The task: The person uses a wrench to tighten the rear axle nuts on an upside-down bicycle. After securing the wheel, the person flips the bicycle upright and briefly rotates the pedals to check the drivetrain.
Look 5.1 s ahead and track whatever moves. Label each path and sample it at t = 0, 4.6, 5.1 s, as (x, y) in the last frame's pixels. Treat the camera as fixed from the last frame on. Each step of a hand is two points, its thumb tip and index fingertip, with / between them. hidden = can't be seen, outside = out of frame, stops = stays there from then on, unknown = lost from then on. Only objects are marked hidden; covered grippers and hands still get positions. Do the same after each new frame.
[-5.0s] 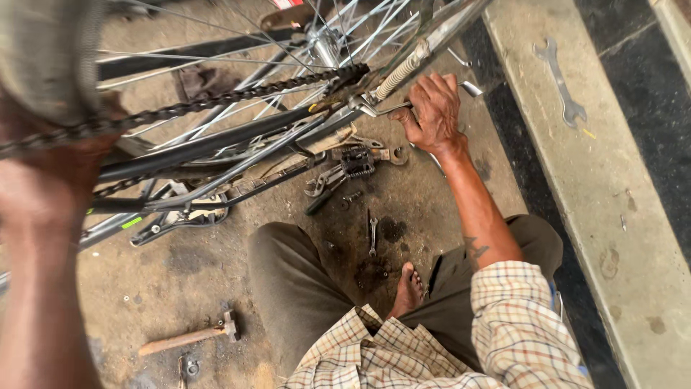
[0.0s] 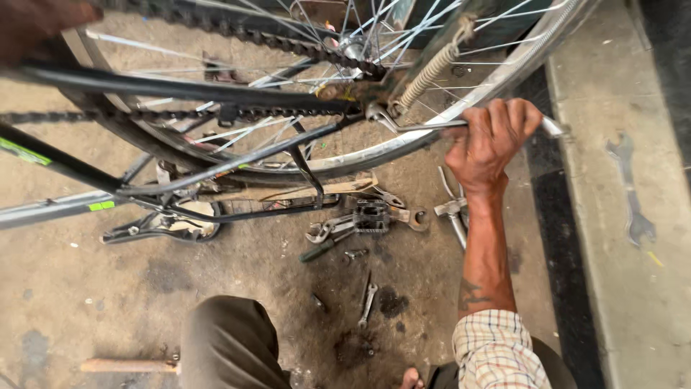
black and green bicycle: (140, 124) hidden outside
offset ring wrench: (462, 124) (380, 291) (380, 291)
steel hammer-like tool: (455, 216) (430, 135) (365, 287)
right hand: (450, 120)/(464, 124) (427, 157)/(421, 132) (360, 299)/(360, 279)

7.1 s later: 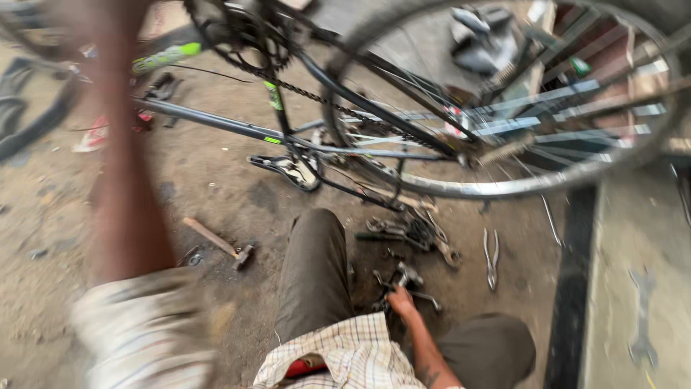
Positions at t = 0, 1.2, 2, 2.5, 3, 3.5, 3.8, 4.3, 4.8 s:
black and green bicycle: (281, 103) (290, 91) (284, 104) (287, 101) (289, 109) (302, 113) (297, 84) (273, 55) (290, 88)
left hand: (146, 32)/outside (304, 151)/(305, 157) (359, 179)/(332, 168) (360, 173)/(325, 157) (367, 178)/(330, 159) (386, 173)/(356, 160) (339, 151)/(314, 145) (156, 109)/(111, 84) (344, 149)/(313, 135)
right hand: (380, 289)/(389, 274) (467, 55)/outside (514, 108)/(501, 88) (500, 109)/(486, 99) (504, 120)/(489, 109) (470, 121)/(460, 110) (492, 94)/(483, 79) (516, 76)/(490, 57) (545, 67)/(541, 43)

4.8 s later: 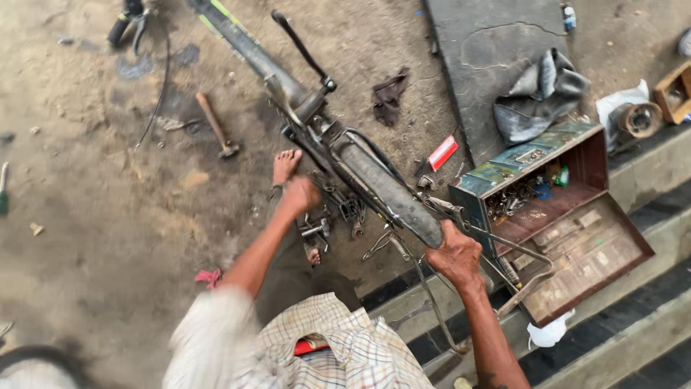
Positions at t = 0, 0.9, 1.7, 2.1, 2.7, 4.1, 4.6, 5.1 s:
black and green bicycle: (315, 124) (316, 124) (318, 120) (317, 118) (317, 125) hidden hidden (298, 96)
left hand: (317, 190)/(309, 161) (328, 187)/(312, 172) (260, 117)/(236, 104) (226, 129)/(222, 118) (322, 197)/(311, 168) unknown
right hand: (430, 243)/(441, 231) (442, 258)/(464, 225) (435, 252)/(471, 223) (431, 244)/(458, 214) (442, 261)/(452, 241) (255, 334)/(253, 334) (274, 265)/(283, 261) (299, 226)/(307, 217)

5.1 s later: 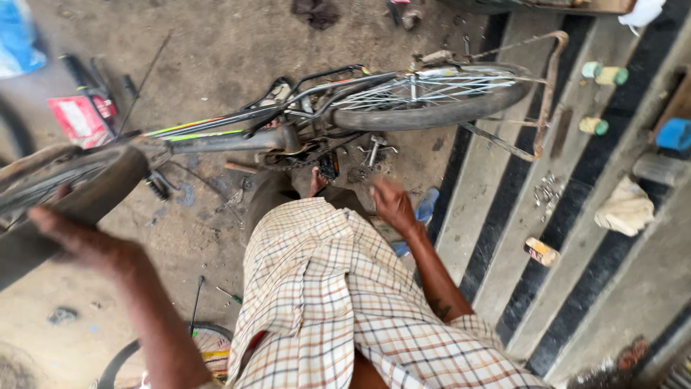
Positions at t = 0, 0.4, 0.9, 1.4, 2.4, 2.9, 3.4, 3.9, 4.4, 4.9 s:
black and green bicycle: (283, 130) (285, 134) (288, 184) (288, 189) (278, 168) (245, 106) (255, 101) (235, 104) (238, 103) (238, 95)
left hand: (45, 220)/(28, 207) outside outside outside (168, 225)/(149, 239) (96, 241)/(103, 253) (17, 177)/outside (49, 160)/(18, 160) (209, 248)/(206, 238) (234, 259)/(232, 254)
right hand: (372, 189)/(369, 177) (403, 127)/(401, 89) (412, 170)/(407, 145) (416, 192)/(414, 172) (287, 157)/(288, 158) (278, 110)/(284, 104) (285, 68)/(285, 68) (274, 63)/(281, 58) (290, 85)/(292, 80) unknown

